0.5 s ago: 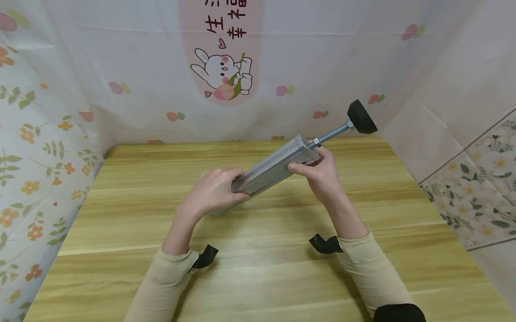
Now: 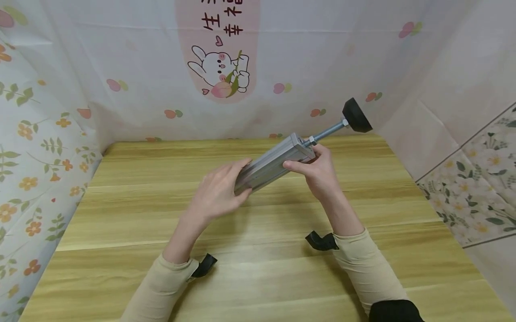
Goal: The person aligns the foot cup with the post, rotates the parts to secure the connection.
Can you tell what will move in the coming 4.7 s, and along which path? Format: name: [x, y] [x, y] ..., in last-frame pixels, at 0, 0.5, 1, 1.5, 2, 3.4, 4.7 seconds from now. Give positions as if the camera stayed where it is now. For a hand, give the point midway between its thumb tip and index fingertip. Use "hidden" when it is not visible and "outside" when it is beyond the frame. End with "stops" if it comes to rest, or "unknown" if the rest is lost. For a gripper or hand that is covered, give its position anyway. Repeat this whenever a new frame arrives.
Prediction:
silver aluminum post: [258, 174] [258, 172] [257, 172] [256, 173] [255, 173] [235, 178] [233, 190]
black foot cup with threaded stem: [345, 123] [344, 123] [344, 121] [343, 122] [341, 121] [327, 131] [326, 158]
left hand: [253, 176] [269, 175] [271, 173] [270, 168] [265, 166] [253, 168] [256, 181]
right hand: [288, 155] [288, 154] [288, 153] [287, 154] [286, 154] [283, 160] [301, 184]

